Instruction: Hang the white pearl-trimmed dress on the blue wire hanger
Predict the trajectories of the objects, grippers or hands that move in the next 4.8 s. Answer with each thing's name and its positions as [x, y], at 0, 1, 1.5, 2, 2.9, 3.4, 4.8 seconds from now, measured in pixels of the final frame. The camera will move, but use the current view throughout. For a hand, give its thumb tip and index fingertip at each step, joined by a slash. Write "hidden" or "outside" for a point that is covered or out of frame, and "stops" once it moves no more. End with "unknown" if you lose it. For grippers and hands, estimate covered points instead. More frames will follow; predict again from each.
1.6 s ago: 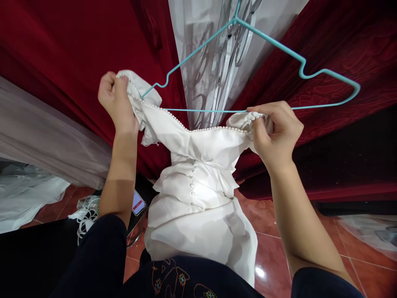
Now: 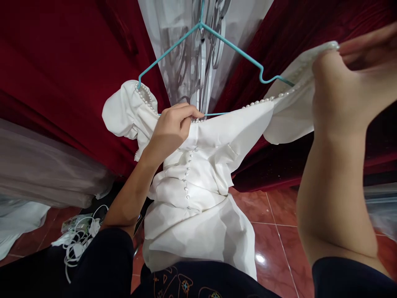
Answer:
white pearl-trimmed dress: hidden [196, 191] [195, 192] [196, 196] [197, 192] [196, 201] [198, 197]
left hand: [187, 118]/[205, 121] [163, 103]/[168, 93] [124, 102]/[128, 111] [139, 130]/[150, 129] [167, 117]/[179, 116] [175, 118]/[187, 117] [193, 107]/[194, 107]

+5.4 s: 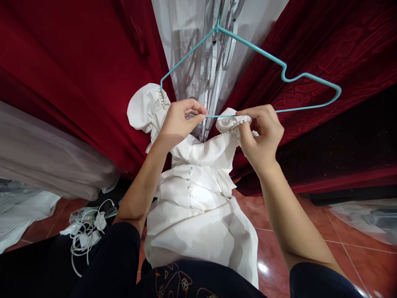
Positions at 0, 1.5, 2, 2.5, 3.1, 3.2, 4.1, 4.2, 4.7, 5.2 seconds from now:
left hand: [202, 117]/[206, 116] [208, 119]/[210, 117] [206, 118]/[208, 118] [200, 116]/[204, 116] [200, 117]/[204, 118] [198, 116]/[203, 117] [197, 114]/[202, 113] [196, 111]/[199, 110] [158, 89]/[155, 88] [135, 109]/[134, 106]

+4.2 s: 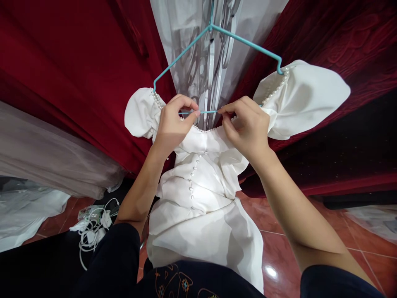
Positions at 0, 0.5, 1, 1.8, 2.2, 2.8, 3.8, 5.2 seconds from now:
white pearl-trimmed dress: [202, 193] [201, 193] [201, 193] [199, 199] [199, 195] [196, 194] [197, 199] [201, 195]
left hand: [194, 112]/[197, 111] [156, 91]/[153, 90] [135, 111]/[135, 108] [172, 113]/[183, 108] [184, 121]/[199, 116] [185, 119]/[200, 115] [188, 118]/[204, 113] [205, 117]/[218, 118]
right hand: [227, 116]/[217, 117] [219, 114]/[216, 113] [217, 111]/[217, 111] [209, 113]/[207, 114] [216, 119]/[211, 117] [273, 81]/[292, 54] [240, 116]/[230, 109] [239, 117]/[230, 117]

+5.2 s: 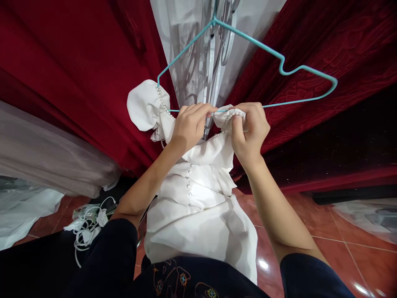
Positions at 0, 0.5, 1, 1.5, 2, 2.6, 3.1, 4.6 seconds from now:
blue wire hanger: [218, 65] [219, 65] [214, 66] [212, 71] [205, 81] [216, 66] [217, 64] [221, 63]
left hand: [204, 114]/[216, 115] [196, 116]/[213, 115] [192, 118]/[209, 118] [200, 119]/[217, 118] [148, 87]/[154, 72] [162, 122]/[166, 115] [183, 119]/[199, 117] [136, 120]/[131, 118]
right hand: [238, 114]/[228, 114] [314, 106]/[328, 107] unknown

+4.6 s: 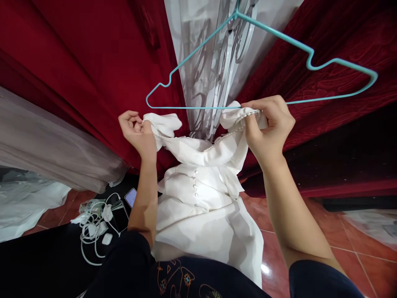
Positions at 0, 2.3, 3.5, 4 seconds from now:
blue wire hanger: [239, 60] [229, 63] [230, 63] [226, 65]
left hand: [146, 117]/[142, 115] [206, 117]/[219, 111] [144, 114]/[145, 105] [153, 131]/[159, 133]

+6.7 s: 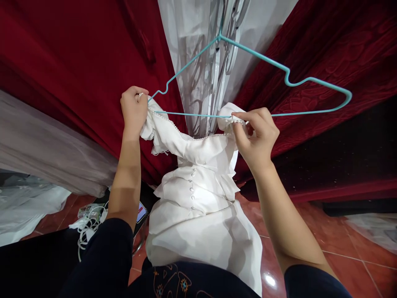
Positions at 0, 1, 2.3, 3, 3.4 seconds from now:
right hand: [237, 121]/[231, 116] [234, 122]/[228, 116] [308, 66]/[304, 46] [263, 88]/[253, 85] [218, 125]/[212, 113]

